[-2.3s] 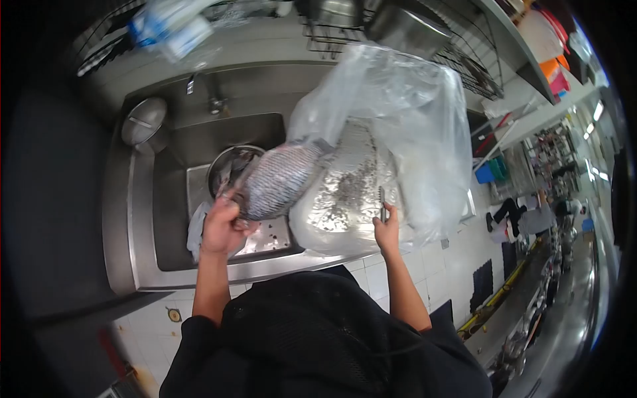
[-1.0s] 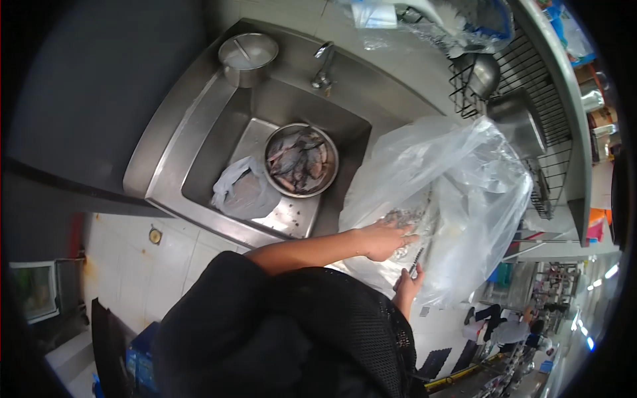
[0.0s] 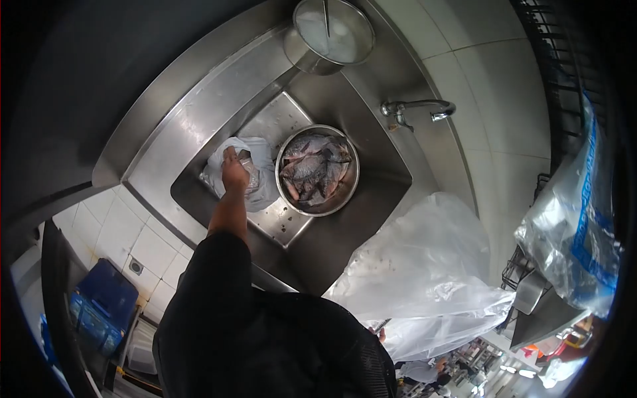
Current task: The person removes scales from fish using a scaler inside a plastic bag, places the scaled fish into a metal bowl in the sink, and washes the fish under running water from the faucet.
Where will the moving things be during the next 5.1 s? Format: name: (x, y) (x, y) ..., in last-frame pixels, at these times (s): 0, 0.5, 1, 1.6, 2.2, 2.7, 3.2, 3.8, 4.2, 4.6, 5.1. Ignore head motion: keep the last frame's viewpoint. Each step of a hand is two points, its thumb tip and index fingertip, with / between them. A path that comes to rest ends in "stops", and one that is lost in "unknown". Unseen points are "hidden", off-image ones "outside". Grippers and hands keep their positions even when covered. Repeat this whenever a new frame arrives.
dark gray tilapia: (246, 169) (247, 169) (253, 171) hidden hidden hidden (352, 269) (419, 312) (395, 274) stops
metal fish scaler: hidden hidden hidden hidden (388, 323) (392, 322) (396, 321) (389, 317) (405, 298) (407, 278) (402, 282)
left hand: (240, 163)/(230, 147) (240, 163)/(230, 151) (253, 175)/(254, 168) (252, 158)/(251, 153) (262, 171)/(260, 165) unknown

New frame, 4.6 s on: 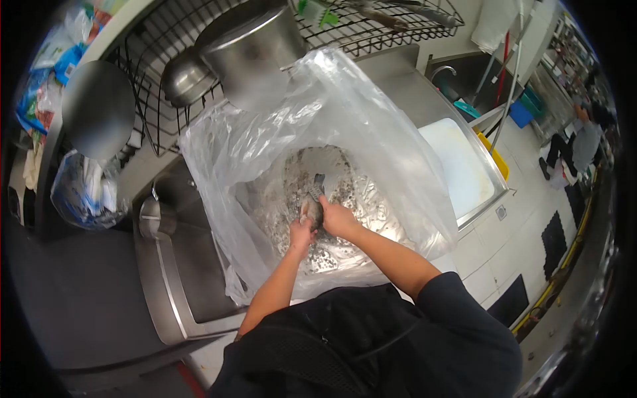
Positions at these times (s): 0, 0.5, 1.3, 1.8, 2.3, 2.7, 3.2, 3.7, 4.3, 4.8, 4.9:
metal fish scaler: (320, 195) (322, 203) (325, 197) (325, 198) (323, 218) (327, 201) (331, 202) (328, 202) (330, 201) (322, 219) (323, 204)

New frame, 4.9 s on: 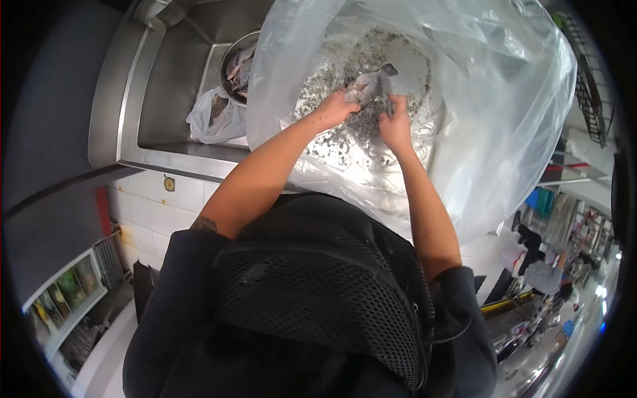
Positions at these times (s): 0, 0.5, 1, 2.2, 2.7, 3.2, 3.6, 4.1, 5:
dark gray tilapia: (365, 88) (367, 82) (370, 80) (371, 84) (372, 85) (372, 89) (372, 86) (374, 89) (375, 99)
metal fish scaler: (388, 102) (379, 104) (367, 103) hidden (364, 116) (384, 108) (365, 124) (391, 108) (411, 93)
left hand: (358, 106)/(351, 95) (358, 103)/(354, 97) (358, 100)/(356, 97) (351, 85)/(353, 97) (356, 88)/(359, 93) (356, 92)/(357, 98) stops
right hand: (379, 116)/(385, 96) (379, 111)/(382, 91) (377, 110)/(377, 91) (377, 118)/(386, 105) (365, 129)/(374, 113) (375, 126)/(385, 111) (370, 131)/(379, 118) (385, 123)/(394, 110) (403, 117)/(410, 100)

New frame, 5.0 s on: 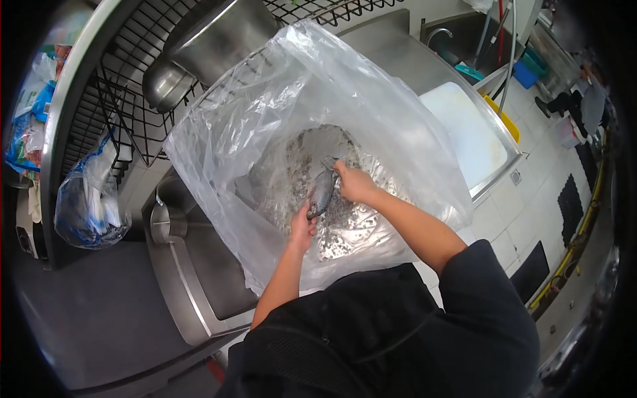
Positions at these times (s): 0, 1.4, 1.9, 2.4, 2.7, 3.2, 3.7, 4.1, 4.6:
metal fish scaler: (333, 165) (339, 177) (319, 204) (328, 203) (336, 198) (333, 203) (322, 188) (323, 185) (331, 186)
left hand: (308, 202)/(313, 206) (312, 205)/(314, 208) (308, 203)/(313, 206) (306, 206)/(314, 207) (307, 205)/(315, 207) (314, 205)/(315, 207) (320, 201)/(308, 198) (317, 201)/(305, 195) (321, 204)/(311, 201)
right hand: (345, 185)/(339, 170) (345, 197)/(338, 184) (332, 214)/(327, 200) (337, 220)/(331, 204) (341, 215)/(337, 197) (342, 215)/(337, 198) (334, 203)/(328, 187) (335, 195)/(327, 181) (342, 206)/(340, 187)

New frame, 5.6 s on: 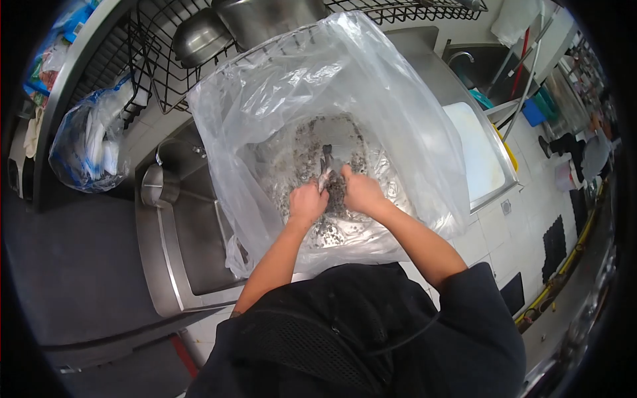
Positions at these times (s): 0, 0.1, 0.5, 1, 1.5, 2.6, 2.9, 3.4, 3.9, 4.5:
metal fish scaler: (341, 172) (338, 180) (353, 168) hidden hidden (348, 160) (344, 162) (332, 181) (336, 173) (344, 164)
left hand: (323, 190)/(314, 182) (316, 190)/(309, 178) (291, 190)/(289, 178) (321, 196)/(312, 189) (318, 180)/(323, 185) (324, 188)/(322, 183) (325, 188)/(320, 181) (320, 187)/(313, 178) (324, 187)/(313, 178) (320, 184)/(305, 177)
right hand: (349, 196)/(346, 177) (351, 197)/(347, 178) (357, 183)/(356, 166) (345, 196)/(344, 174) (343, 190)/(342, 171) (350, 187)/(351, 168) (341, 185)/(345, 170) (340, 194)/(340, 177) (341, 187)/(340, 172) (344, 181)/(346, 166)

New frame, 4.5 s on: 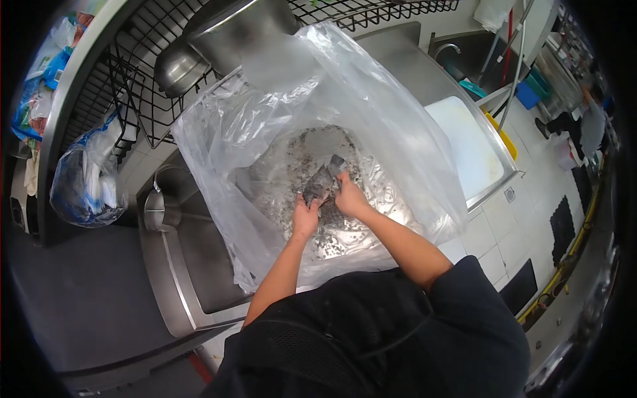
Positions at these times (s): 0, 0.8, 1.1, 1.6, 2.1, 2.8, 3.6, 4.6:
metal fish scaler: (336, 175) (318, 200) (314, 205) (326, 198) (330, 184) (323, 203) (330, 189) (333, 175)
right hand: (339, 192)/(339, 177) (326, 210)/(325, 193) (324, 209)/(321, 193) (334, 207)/(329, 192) (336, 205)/(330, 189) (335, 208)/(326, 193) (335, 204)/(332, 187) (339, 189)/(336, 173)

